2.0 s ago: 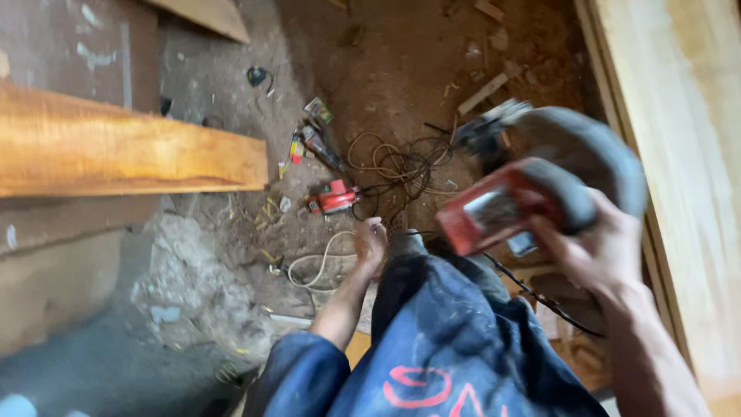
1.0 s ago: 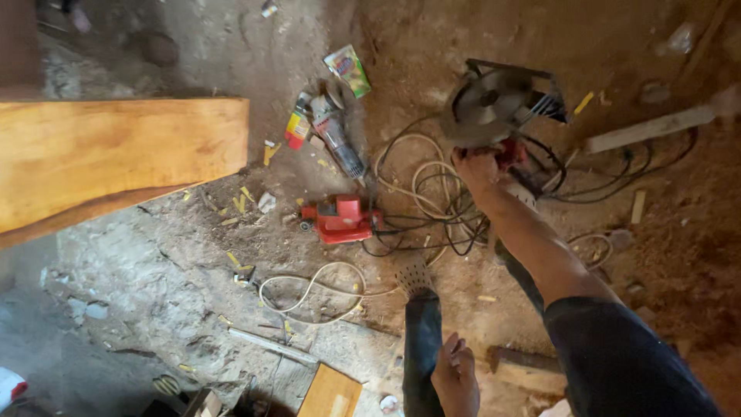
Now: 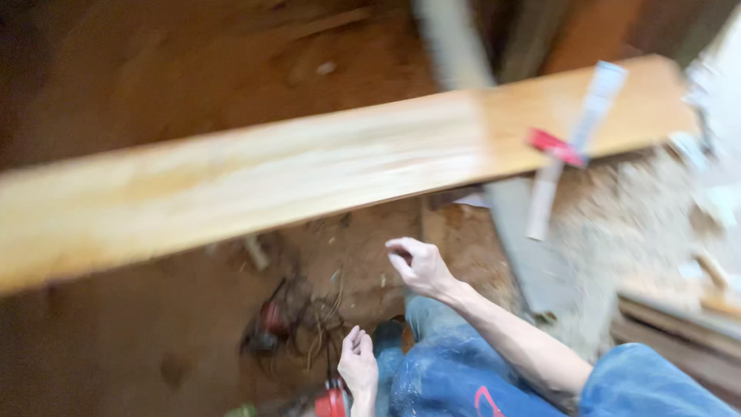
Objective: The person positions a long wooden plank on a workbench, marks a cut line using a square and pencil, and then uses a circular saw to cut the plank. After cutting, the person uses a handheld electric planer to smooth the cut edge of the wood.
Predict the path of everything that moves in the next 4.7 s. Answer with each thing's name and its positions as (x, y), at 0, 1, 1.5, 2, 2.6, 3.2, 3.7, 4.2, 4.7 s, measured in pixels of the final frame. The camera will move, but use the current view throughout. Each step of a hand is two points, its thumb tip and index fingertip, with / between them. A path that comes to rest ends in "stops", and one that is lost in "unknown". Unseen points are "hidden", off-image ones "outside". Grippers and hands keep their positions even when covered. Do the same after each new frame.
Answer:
try square with red handle: (582, 130) (609, 151) (562, 214) (576, 143) (550, 127) (550, 127) (550, 127) (564, 123) (568, 134)
thin pale wood strip: hidden hidden hidden hidden hidden hidden (599, 212) (431, 133) (426, 141)
left hand: (364, 335)/(356, 327) (535, 227)/(521, 220) (491, 262)/(491, 264) (521, 217)/(511, 212) (501, 155)/(490, 148) (507, 164)/(480, 154) (535, 101)/(530, 100) (473, 149)/(470, 123) (435, 156)/(432, 138)
right hand: (394, 255)/(391, 246) (549, 218)/(560, 198) (539, 234)/(531, 232) (559, 144)/(555, 150) (461, 179)/(475, 176) (458, 186)/(467, 180) (591, 244)/(598, 250) (521, 147)/(546, 129) (516, 152)/(532, 144)

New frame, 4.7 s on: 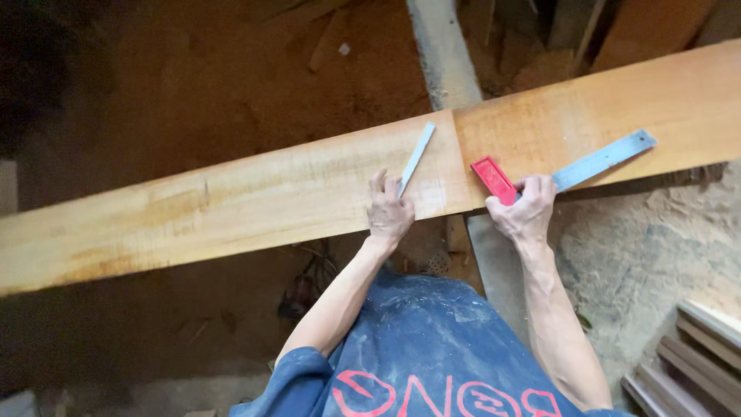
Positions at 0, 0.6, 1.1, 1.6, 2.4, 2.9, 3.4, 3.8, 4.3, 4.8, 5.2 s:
try square with red handle: (556, 181) (294, 204) (136, 220) stops
thin pale wood strip: (415, 161) (276, 228) (242, 266) (223, 267) (243, 315) (254, 339) hidden hidden hidden hidden hidden
red electric planer: (355, 373) (355, 373) (355, 373) (355, 373) (355, 373) (355, 373) (355, 373) (352, 378) outside outside (222, 257)
left hand: (402, 199)/(398, 179) (284, 260)/(273, 256) (242, 299)/(237, 296) (221, 298)/(218, 297) (327, 335)/(334, 337) (345, 396)/(350, 385) outside (385, 409)/(388, 406) outside outside/(312, 407) (304, 348)/(307, 340)
right hand: (496, 193)/(516, 184) (310, 238)/(301, 236) (157, 215)/(137, 221) (191, 258)/(190, 248) (297, 292)/(305, 289) (354, 342)/(360, 337) (364, 381)/(357, 377) (355, 381)/(347, 380) outside outside (255, 253)/(240, 246)

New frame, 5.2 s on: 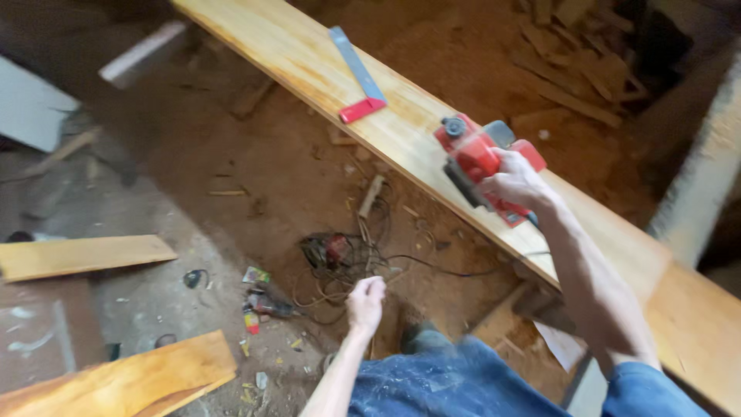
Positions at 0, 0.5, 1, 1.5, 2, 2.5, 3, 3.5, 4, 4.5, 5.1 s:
red electric planer: (489, 168) (507, 157) hidden hidden hidden hidden hidden (503, 148) (503, 148) (503, 148) (487, 161)
short wooden board: (87, 255) (87, 255) (87, 255) (87, 255) (87, 255) (95, 245) (143, 272) (177, 257) (345, 216) (419, 179) (406, 177)
left hand: (378, 284)/(380, 281) (352, 259)/(367, 260) (220, 326)/(224, 322) (147, 383)/(158, 379) (117, 300)/(124, 299) (131, 292)/(140, 290) (103, 288)/(119, 288) (130, 310)/(128, 280) (310, 330)/(323, 296) (378, 257)/(384, 253) (397, 231)/(392, 229)
right hand: (484, 189)/(475, 173) (457, 177)/(465, 162) (287, 307)/(291, 294) (134, 321)/(142, 310) (35, 282)/(49, 277) (69, 258)/(79, 254) (138, 278)/(140, 279) (238, 316)/(270, 310) (378, 344)/(355, 349) (380, 301)/(377, 313) (506, 153)/(522, 139)

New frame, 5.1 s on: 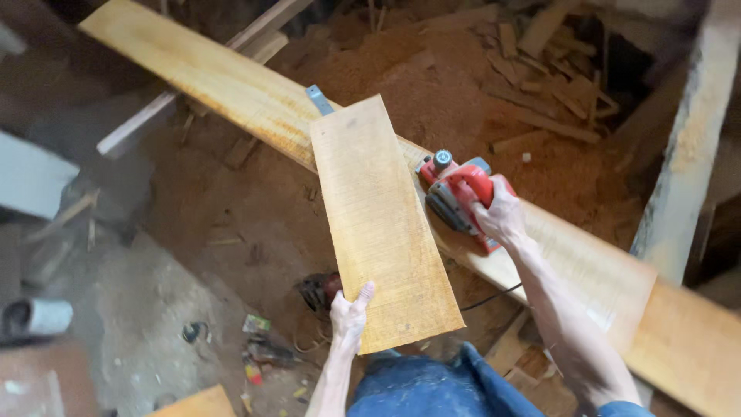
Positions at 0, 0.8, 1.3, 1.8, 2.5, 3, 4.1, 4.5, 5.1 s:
red electric planer: (461, 200) (496, 245) (495, 245) (526, 254) (681, 302) (627, 292) (537, 214) (492, 189) (495, 184)
short wooden board: (382, 226) (408, 202) (402, 217) (421, 202) (446, 177) (441, 170) (423, 167) (419, 171) (437, 196)
left hand: (373, 285)/(370, 282) (376, 237)/(394, 227) (409, 284)/(394, 287) (478, 255)/(430, 237) (490, 169)/(436, 157) (482, 157)/(430, 148) (442, 126)/(403, 134) (417, 110)/(388, 120) (402, 110)/(389, 123)
right hand: (470, 200)/(483, 185) (517, 254)/(524, 229) (515, 246)/(515, 229) (556, 224)/(546, 244) outside (681, 319)/(697, 335) (562, 206)/(571, 217) (508, 164)/(515, 172) (507, 159)/(507, 161)

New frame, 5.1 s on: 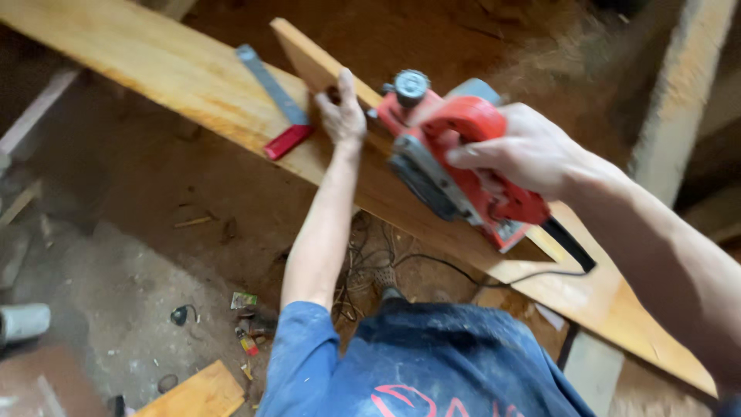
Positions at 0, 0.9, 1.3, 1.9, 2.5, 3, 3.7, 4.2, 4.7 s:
red electric planer: (457, 160) (374, 95) (319, 60) (267, 5) (645, 161) (732, 213) (661, 238) (532, 220) (524, 216)
short wooden board: (399, 168) (450, 185) (451, 184) (439, 185) (418, 150) (438, 177) (418, 182) (421, 200) (420, 202)
left hand: (344, 75)/(334, 88) (314, 65)/(299, 47) (319, 66)/(303, 53) (310, 75)/(311, 61) (424, 123)/(381, 116) (429, 139)/(416, 135) (407, 157)/(417, 154) (506, 276)/(494, 221) (531, 277)/(478, 257)
right hand: (455, 160)/(456, 159) (373, 86)/(387, 92) (320, 43)/(332, 50) outside (669, 172)/(667, 167) outside (678, 249)/(677, 236) (525, 218)/(525, 213) (521, 218)/(520, 213)

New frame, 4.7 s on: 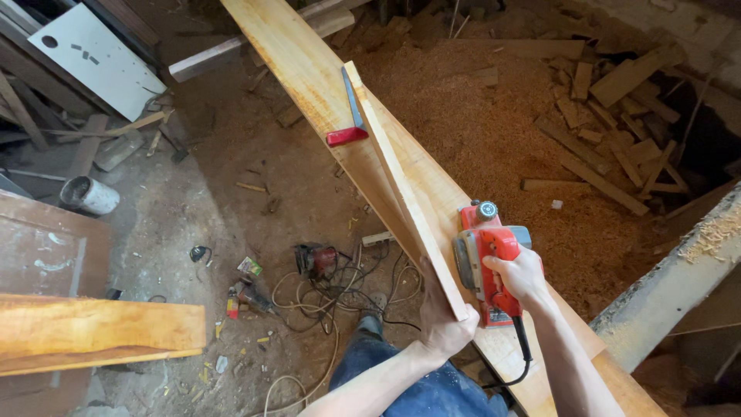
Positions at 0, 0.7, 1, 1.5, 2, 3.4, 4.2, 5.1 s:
red electric planer: (491, 262) (491, 268) (489, 268) (521, 281) (541, 318) (425, 168) (404, 129) (371, 75)
short wooden board: (403, 195) (401, 157) (402, 157) (408, 180) (413, 197) (419, 201) (409, 185) (421, 192)
left hand: (466, 302)/(426, 257) (445, 174)/(391, 126) (448, 173)/(390, 125) (475, 275)/(433, 222) (492, 278)/(435, 236) (492, 292)/(439, 227) (471, 224)/(429, 191) (435, 162)/(402, 140)
right hand: (487, 261)/(489, 259) (482, 261)/(485, 264) (481, 258)/(485, 264) (548, 242)/(526, 248) (614, 298)/(565, 306) (432, 116)/(427, 145) (407, 76)/(409, 108) (367, 24)/(368, 57)

